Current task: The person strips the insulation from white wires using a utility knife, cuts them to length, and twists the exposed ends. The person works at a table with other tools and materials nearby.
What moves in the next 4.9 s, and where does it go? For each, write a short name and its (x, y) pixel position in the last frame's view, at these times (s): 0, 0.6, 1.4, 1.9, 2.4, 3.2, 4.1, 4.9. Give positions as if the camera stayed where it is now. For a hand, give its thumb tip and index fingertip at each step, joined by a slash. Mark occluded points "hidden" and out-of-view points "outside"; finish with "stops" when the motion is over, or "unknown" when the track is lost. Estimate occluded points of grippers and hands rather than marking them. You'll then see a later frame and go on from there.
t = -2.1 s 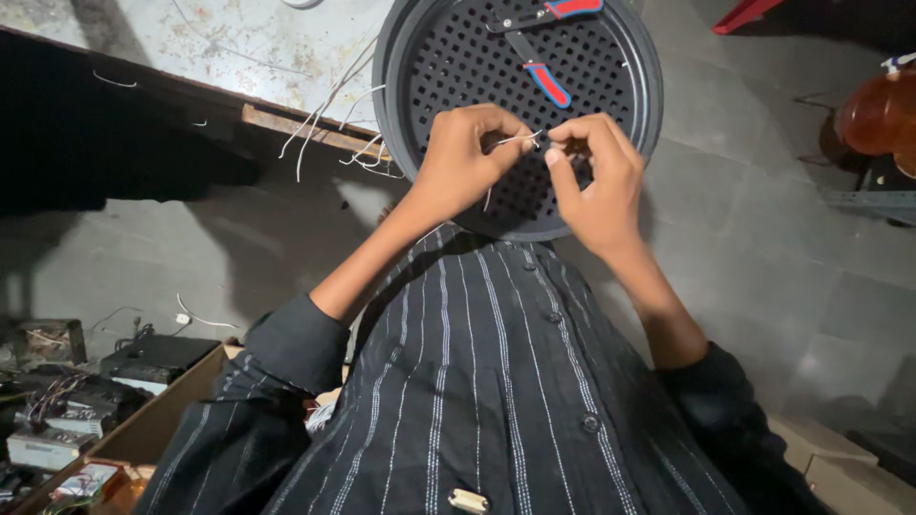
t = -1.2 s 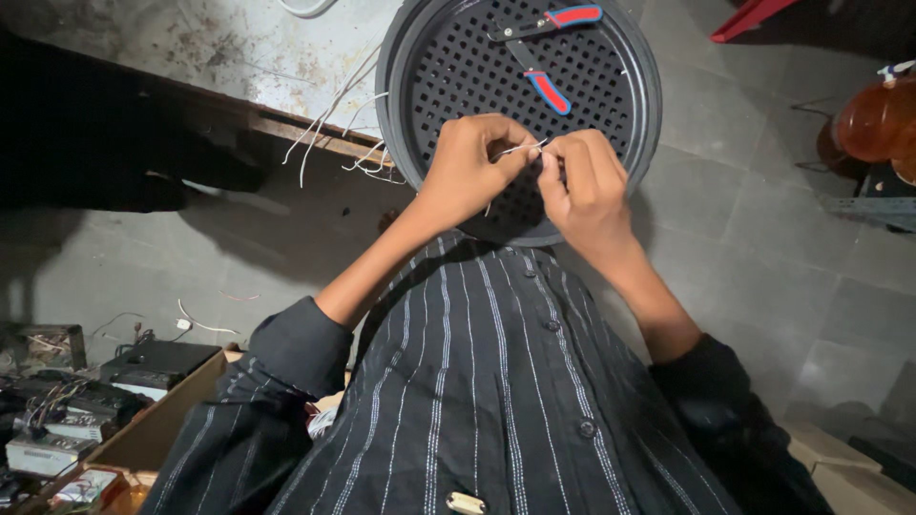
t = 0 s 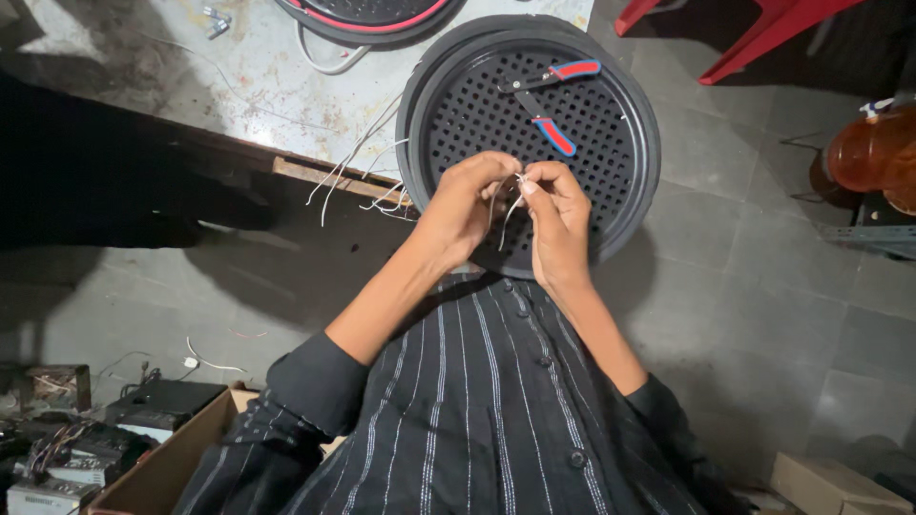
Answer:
small connector with white wires: (518, 182) (508, 175) (505, 175) (504, 185) (506, 195) (504, 199) (509, 208) (513, 209)
left hand: (508, 166)/(516, 166) (500, 156)/(506, 158) (497, 166)/(500, 160) (495, 178)/(502, 176) (496, 180)/(501, 181) (499, 182)/(505, 185) (505, 200)/(511, 204) (510, 198)/(512, 204)
right hand: (528, 186)/(530, 181) (513, 180)/(518, 178) (514, 176)/(513, 173) (510, 183)/(524, 171) (508, 185)/(513, 177) (507, 189)/(509, 175) (521, 214)/(519, 198) (515, 203)/(523, 196)

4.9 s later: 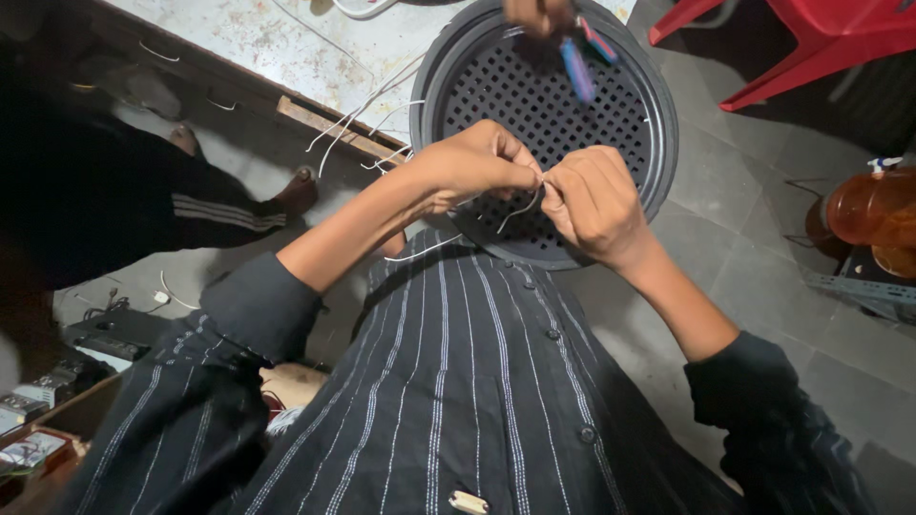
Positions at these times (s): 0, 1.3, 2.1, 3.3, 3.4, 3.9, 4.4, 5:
small connector with white wires: (537, 190) (554, 188) (559, 179) (537, 188) (538, 186) (540, 179) (545, 194) (552, 185)
left hand: (533, 180)/(534, 187) (554, 189)/(548, 176) (551, 188)/(548, 172) (535, 193)/(530, 184) (533, 187)/(530, 179) (532, 175)/(536, 176) (540, 187)/(539, 189) (546, 195)/(543, 181)
right hand: (542, 184)/(553, 176) (561, 189)/(571, 185) (579, 196)/(587, 181) (555, 186)/(555, 192) (552, 190)/(552, 186) (544, 183)/(551, 177) (557, 185)/(564, 177) (559, 188)/(559, 200)

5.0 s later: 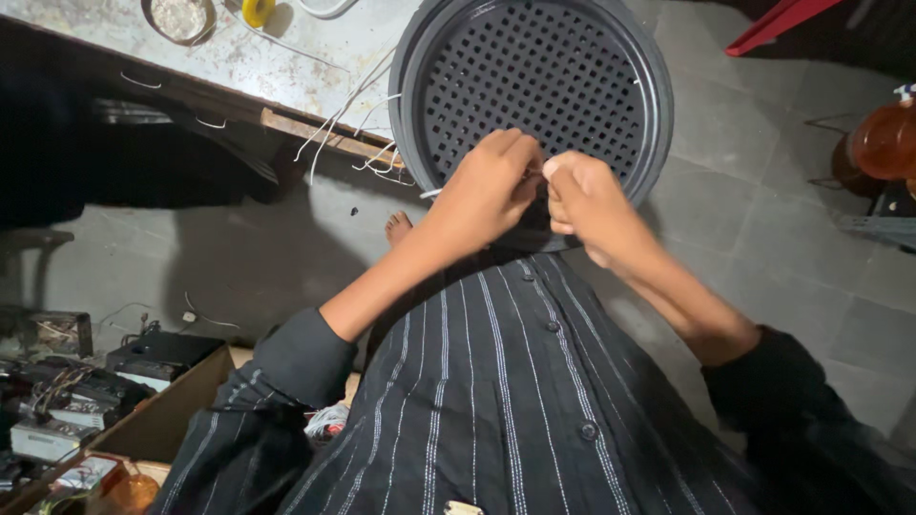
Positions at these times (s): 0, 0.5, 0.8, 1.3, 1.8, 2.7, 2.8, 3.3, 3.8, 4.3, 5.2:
small connector with white wires: (541, 169) (538, 182) (537, 170) (541, 159) (541, 145) (547, 137) (546, 131) (522, 113) (500, 117) (519, 132) (505, 104)
left hand: (534, 181)/(530, 167) (528, 168)/(534, 183) (527, 158)/(528, 146) (540, 155)/(537, 149) (541, 129)/(541, 129) (554, 136)/(556, 151) (555, 128)/(554, 145) (527, 107)/(532, 120) (470, 79)/(454, 86) outside (497, 99)/(499, 100)
right hand: (550, 170)/(551, 183) (553, 173)/(556, 163) (557, 163)/(562, 163) (560, 153)/(558, 156) (566, 143)/(569, 147) (566, 123)/(566, 123) (560, 117)/(562, 119) (543, 110)/(539, 108) (534, 73)/(535, 78) (580, 124)/(580, 123) (509, 120)/(528, 108)

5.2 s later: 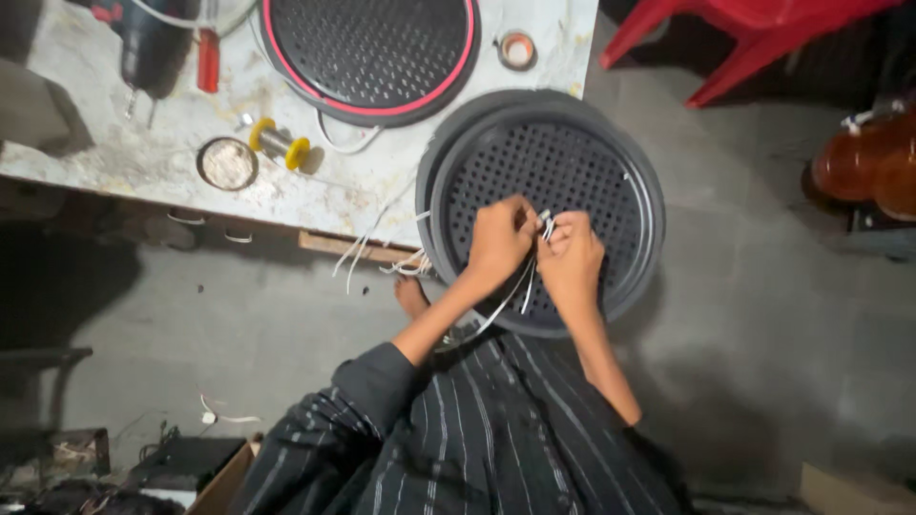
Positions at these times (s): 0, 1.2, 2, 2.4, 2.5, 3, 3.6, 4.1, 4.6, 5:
small connector with white wires: (545, 229) (532, 279) stops
round black speaker grille with pink rim: (369, 36) (358, 0) outside (627, 180) (615, 195) (593, 191) (642, 112) (797, 120) (824, 135) (770, 120)
white lead wire of the grille: (338, 147) hidden (367, 141) (601, 290) (593, 288) (562, 283) (557, 156) (653, 195) (746, 298) (721, 272)
left hand: (533, 220)/(535, 221) (346, 81)/(333, 90) (375, 83)/(349, 33) (501, 244)/(529, 236) (505, 257)/(526, 247) (512, 237)/(515, 232) (509, 168)/(514, 150) (601, 250)/(629, 195) (635, 351)/(678, 331) (626, 331)/(666, 308)
right hand: (544, 234)/(561, 223) (548, 219)/(563, 207) (624, 179)/(621, 165) (793, 198)/(744, 172) (737, 233)/(716, 212) (679, 263)/(669, 240) (682, 242)/(679, 225) (632, 248)/(612, 208) (627, 253)/(604, 211) (620, 253)/(597, 210)

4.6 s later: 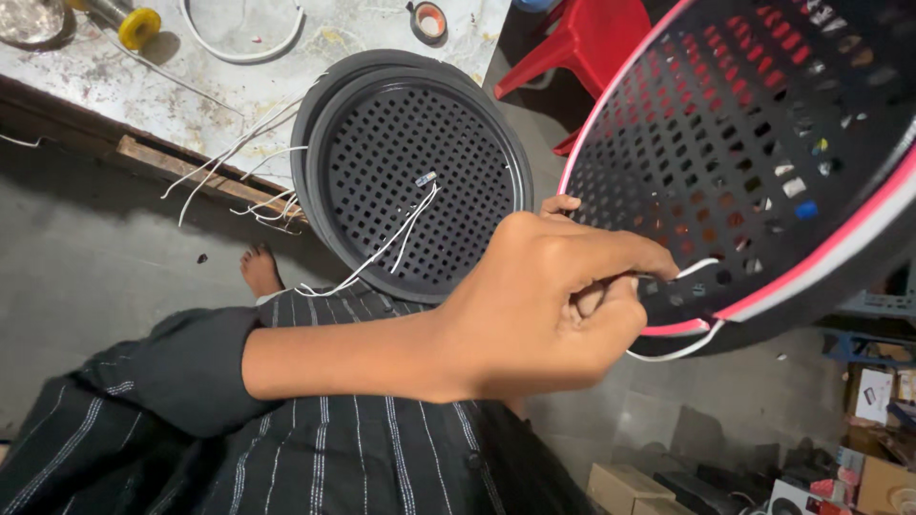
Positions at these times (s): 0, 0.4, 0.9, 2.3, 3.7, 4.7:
round black speaker grille with pink rim: (751, 150) (707, 133) (559, 122) (468, 163) (438, 165) (438, 165)
white lead wire of the grille: (690, 269) (676, 245) (563, 166) (422, 212) (469, 179) (402, 164)
left hand: (620, 289)/(661, 273) (616, 270)/(654, 250) (507, 154)/(536, 169) (396, 219)/(398, 241) (445, 205)/(429, 198) outside
right hand: (574, 234)/(562, 191) (567, 234)/(554, 190) (583, 230)/(573, 197) (462, 205)/(448, 196) (498, 191)/(493, 186) (412, 139)/(424, 144)

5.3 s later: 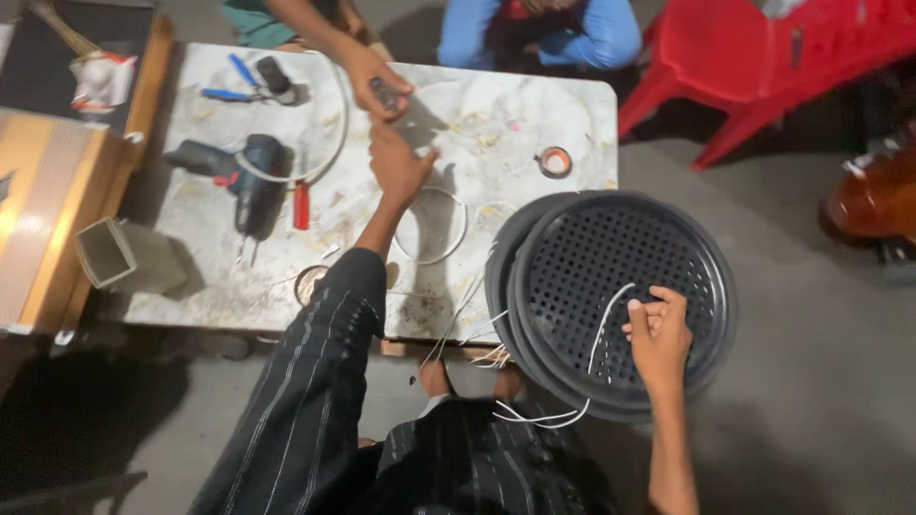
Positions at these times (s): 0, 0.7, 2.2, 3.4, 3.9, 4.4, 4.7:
red and blue wire stripper: (384, 94) (365, 128) (693, 396) (755, 449) (606, 463) (677, 448) (641, 341)
white lead wire of the grille: (601, 322) (601, 322) (630, 316) (622, 355) (570, 422) (571, 352) (562, 347)
left hand: (432, 143)/(368, 115) (374, 122)/(351, 123) (699, 349)/(667, 353) (660, 371)/(661, 376) (601, 419)/(600, 423) (581, 354)/(587, 354) (593, 324)/(596, 326)
right hand: (634, 306)/(652, 293) (637, 324)/(650, 313) (658, 427)/(693, 347) (726, 453)/(743, 424) (582, 463)/(591, 457) (635, 429)/(654, 430) (606, 338)/(636, 323)

